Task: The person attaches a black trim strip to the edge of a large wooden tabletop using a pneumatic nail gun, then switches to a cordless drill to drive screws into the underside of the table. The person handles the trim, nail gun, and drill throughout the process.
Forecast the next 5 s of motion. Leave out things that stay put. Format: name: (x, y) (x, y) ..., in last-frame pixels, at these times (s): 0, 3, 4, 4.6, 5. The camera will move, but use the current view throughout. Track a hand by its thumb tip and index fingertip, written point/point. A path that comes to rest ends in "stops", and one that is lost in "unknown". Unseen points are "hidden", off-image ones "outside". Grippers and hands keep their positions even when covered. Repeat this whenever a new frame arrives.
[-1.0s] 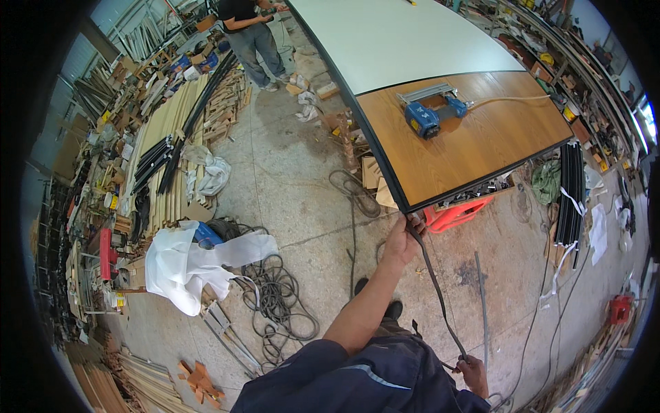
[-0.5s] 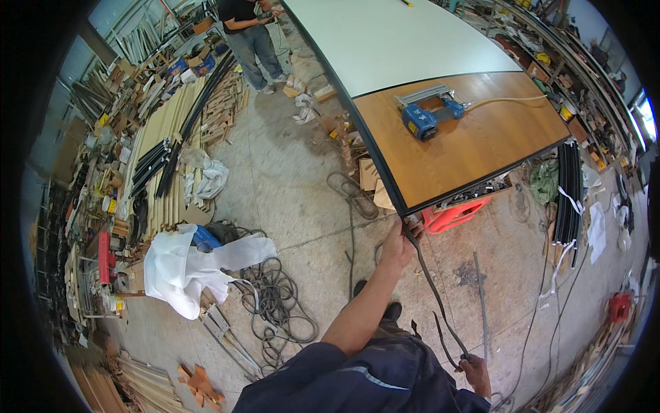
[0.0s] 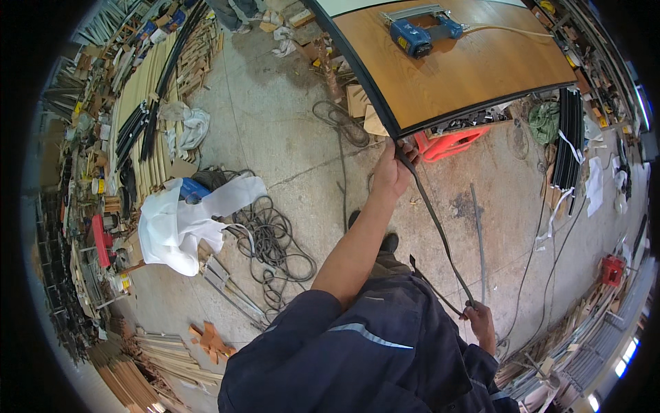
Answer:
right hand: (467, 310)/(464, 308) (460, 299)/(461, 296) (447, 297)/(445, 300) (453, 289)/(451, 291) (457, 287)/(460, 280)

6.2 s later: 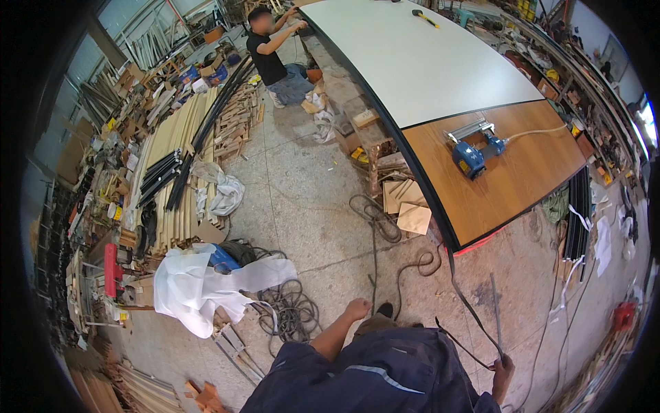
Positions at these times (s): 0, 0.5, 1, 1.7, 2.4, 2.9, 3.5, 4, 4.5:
black rubber trim strip: (473, 313) (474, 312) (479, 312) (475, 315) (475, 306) (471, 298) stops
left hand: (372, 304)/(367, 309) (378, 310)/(373, 315) (391, 322)/(384, 324) (441, 299)/(444, 302) (472, 283)/(472, 287) (461, 260)/(458, 264) (462, 264)/(461, 269) (463, 276)/(463, 280) (466, 279)/(468, 280)
right hand: (498, 362)/(498, 356) (502, 359)/(504, 351) (508, 354)/(507, 348) (490, 355)/(488, 347) (477, 341)/(479, 330) (472, 339)/(478, 328) (473, 323)/(478, 315) (469, 321)/(475, 313) (467, 321)/(471, 314)

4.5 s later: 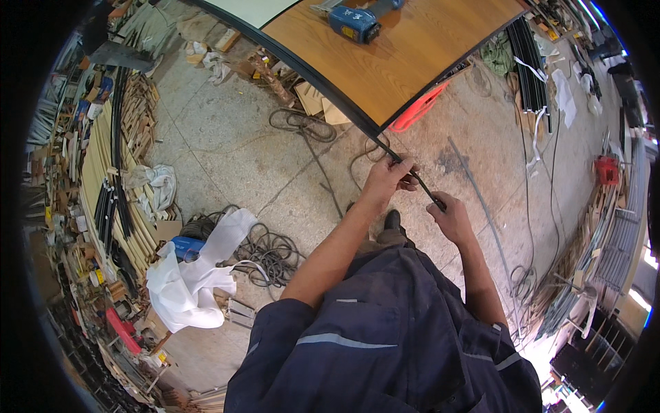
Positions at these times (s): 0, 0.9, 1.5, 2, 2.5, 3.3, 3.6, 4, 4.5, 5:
black rubber trim strip: (417, 179) (376, 143) (370, 141) (372, 140) (369, 140) (375, 141) stops
blue pneumatic nail gun: (358, 19) (358, 19) (358, 19) (358, 19) (358, 19) (352, 20) (374, 27) (332, 87) (335, 176) (352, 210)
beige air hose: outside outside outside outside outside outside (477, 6) (495, 29) hidden hidden
left hand: (408, 161)/(412, 161) (381, 147)/(388, 151) (384, 144)/(387, 148) (377, 144)/(373, 142) (370, 145)/(362, 143) (345, 261)/(343, 270) (349, 250)/(344, 252) (348, 148)/(341, 130) (304, 243)/(304, 247) (245, 238)/(246, 241)
right hand: (429, 209)/(433, 198) (414, 180)/(414, 172) (432, 201)/(432, 194) (424, 189)/(423, 181) (439, 108)/(436, 101) (360, 31)/(342, 18) (376, 47)/(353, 27) (339, 112)/(319, 80) (331, 202)/(337, 182) (330, 232)/(352, 213)

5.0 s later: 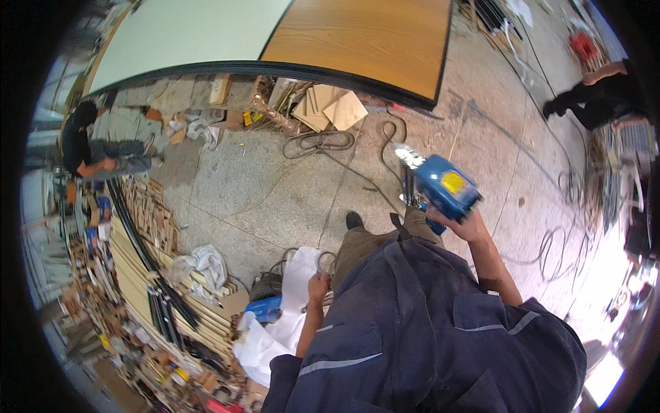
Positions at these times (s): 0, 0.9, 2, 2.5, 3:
blue pneumatic nail gun: (438, 188) (424, 198) (396, 163) (424, 182) (471, 252)
left hand: (327, 272)/(328, 275) (377, 116)/(366, 94) (376, 101)/(372, 78) (369, 102)/(369, 79) (368, 124)/(363, 100)
right hand: (429, 218)/(437, 192) (413, 210)/(416, 195) (373, 166)/(386, 159) (406, 195)/(423, 188) (468, 245)/(468, 247)

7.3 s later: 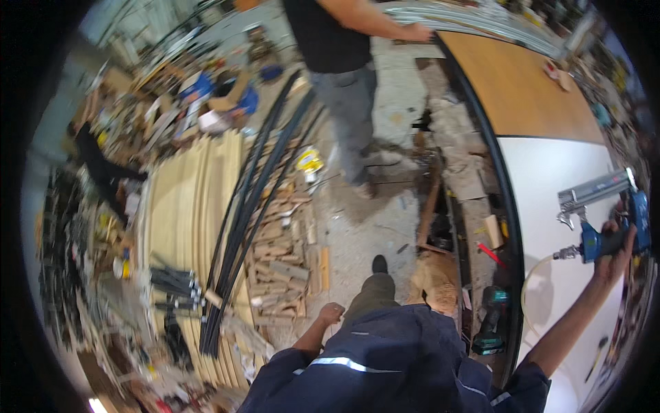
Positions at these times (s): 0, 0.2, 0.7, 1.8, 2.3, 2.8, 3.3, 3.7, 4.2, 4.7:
blue pneumatic nail gun: (608, 217) (610, 223) hidden (579, 173) (573, 180) (572, 176) (562, 74) (537, 11) outside outside
beige air hose: (528, 284) (530, 289) hidden (572, 243) (577, 252) (595, 240) hidden hidden hidden outside
left hand: (342, 318)/(342, 314) (341, 287)/(340, 285) (359, 258)/(357, 259) (389, 217)/(384, 216) (396, 212)/(389, 212) (406, 199)/(399, 197) (379, 150)/(374, 154) (354, 98)/(353, 103) (350, 77)/(346, 82) (396, 50)/(394, 54)

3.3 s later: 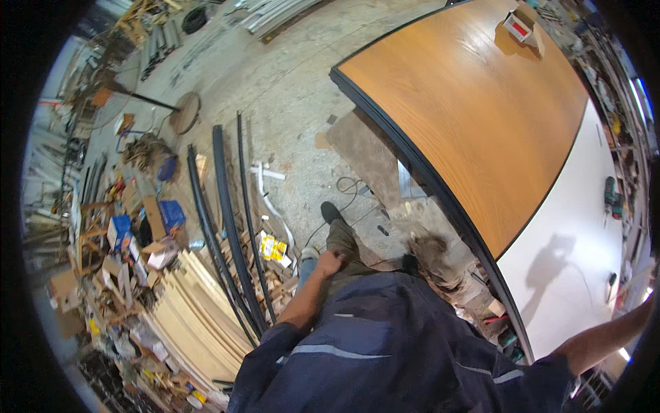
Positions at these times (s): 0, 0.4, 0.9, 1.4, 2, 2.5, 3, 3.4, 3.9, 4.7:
blue pneumatic nail gun: (589, 194) (585, 56) hidden outside (221, 143) (282, 107) (301, 99) (302, 100) (301, 101) (299, 104)
beige air hose: hidden hidden hidden outside (365, 90) (360, 50) (368, 38) (372, 39) (374, 38) (367, 39)
left hand: (343, 254)/(339, 253) (276, 208)/(279, 210) (250, 177)/(251, 183) (272, 83)/(273, 88) (333, 55)/(331, 65) (326, 45)/(327, 55) (329, 30)/(330, 38) stops

